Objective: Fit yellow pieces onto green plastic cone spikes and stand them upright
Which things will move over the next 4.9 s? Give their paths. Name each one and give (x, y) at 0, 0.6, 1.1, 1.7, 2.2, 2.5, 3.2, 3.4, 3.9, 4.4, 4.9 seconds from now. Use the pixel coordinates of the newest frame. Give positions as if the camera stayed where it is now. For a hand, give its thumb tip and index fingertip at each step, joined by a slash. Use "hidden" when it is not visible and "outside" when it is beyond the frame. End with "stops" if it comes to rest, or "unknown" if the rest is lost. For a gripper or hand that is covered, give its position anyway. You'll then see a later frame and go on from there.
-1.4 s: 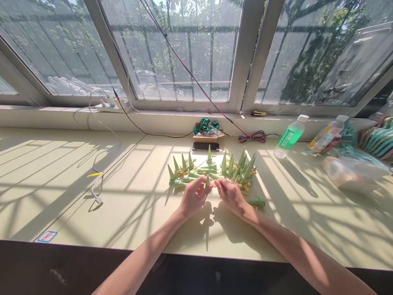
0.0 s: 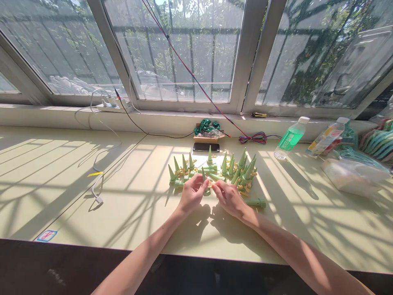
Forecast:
green plastic cone spike: (204, 178) (203, 177) (204, 177) (201, 177) (204, 177) (208, 183) (208, 184) (209, 182) (210, 187) (212, 187) (211, 181)
left hand: (211, 180)/(208, 184) (210, 180)/(208, 185) (211, 180)/(208, 185) (207, 176)/(202, 183) (210, 180)/(207, 186) (212, 183)/(209, 188) (201, 174)/(207, 181) (205, 173)/(205, 180) (211, 179)/(211, 182) (213, 186)/(212, 182) (203, 173)/(206, 198)
right hand: (214, 186)/(216, 194) (213, 188)/(216, 196) (213, 187)/(217, 197) (212, 190)/(208, 186) (213, 188)/(211, 190) (215, 186)/(219, 196) (216, 184)/(218, 193) (219, 182)/(217, 189) (218, 184)/(219, 193) stops

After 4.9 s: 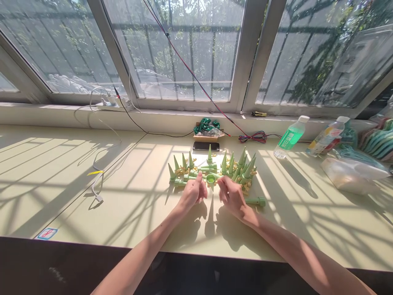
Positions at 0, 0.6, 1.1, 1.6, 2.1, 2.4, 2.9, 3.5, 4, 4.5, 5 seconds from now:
green plastic cone spike: (211, 180) (212, 184) (211, 183) (211, 183) (210, 188) (211, 189) (211, 184) (210, 184) (212, 183) (211, 183) (213, 180)
left hand: (203, 172)/(206, 196) (213, 182)/(214, 192) (215, 189)/(216, 187) (215, 184)/(212, 183) (210, 179)/(206, 197) (215, 185)/(207, 195) (216, 189)/(214, 188) (207, 176)/(211, 199) (214, 187)/(214, 189) (215, 189)/(216, 186) (210, 177)/(210, 194)

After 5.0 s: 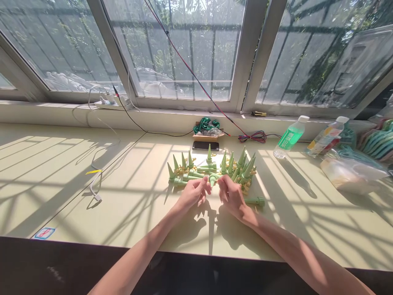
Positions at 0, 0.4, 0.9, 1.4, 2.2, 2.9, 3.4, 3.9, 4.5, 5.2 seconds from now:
green plastic cone spike: (212, 180) (210, 188) (211, 185) (213, 178) (211, 182) (214, 179) (210, 184) (212, 189) (212, 184) (210, 183)
left hand: (209, 177)/(209, 193) (212, 182)/(207, 193) (215, 188)/(213, 184) (213, 181)/(211, 183) (214, 185)/(216, 185) (212, 181)/(209, 183) (210, 180)/(211, 197) (214, 185)/(207, 192) (214, 188)/(214, 179) (207, 176)/(211, 197)

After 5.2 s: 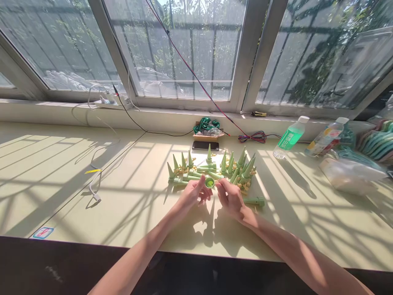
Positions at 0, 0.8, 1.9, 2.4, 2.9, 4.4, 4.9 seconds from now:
left hand: (207, 176)/(210, 197) (216, 191)/(216, 181) (208, 175)/(211, 193) (213, 183)/(210, 193) (216, 192)/(210, 191) (214, 186)/(214, 188) (215, 188)/(214, 183)

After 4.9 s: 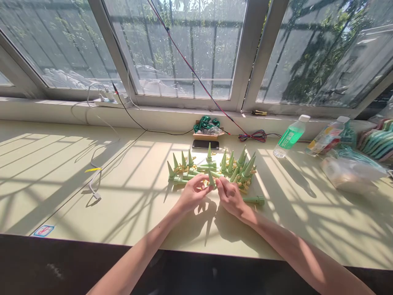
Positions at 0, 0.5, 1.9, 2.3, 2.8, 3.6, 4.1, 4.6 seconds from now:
green plastic cone spike: (211, 180) (209, 183) (212, 180) (210, 185) (211, 182) (211, 182) (209, 185) (213, 191)
left hand: (215, 187)/(214, 182) (209, 176)/(211, 196) (211, 179)/(210, 185) (208, 177)/(212, 193) (213, 185)/(217, 187) (215, 187)/(217, 183) (211, 178)/(212, 194) (217, 189)/(212, 190)

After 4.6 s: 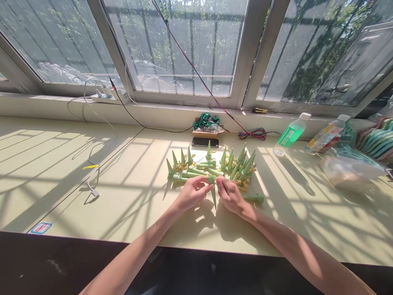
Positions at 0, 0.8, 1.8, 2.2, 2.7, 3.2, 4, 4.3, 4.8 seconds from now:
green plastic cone spike: (212, 188) (211, 179) stops
left hand: (216, 186)/(212, 187) (212, 178)/(212, 191) (211, 184)/(211, 187) (213, 187)/(213, 185) (213, 183)/(215, 178) (213, 183)/(217, 179) (211, 181)/(216, 185) stops
right hand: (217, 179)/(220, 191) (218, 179)/(220, 190) (216, 184)/(223, 192) (214, 182)/(220, 192) (213, 181)/(218, 191) (209, 187)/(215, 194) (206, 192)/(212, 197) stops

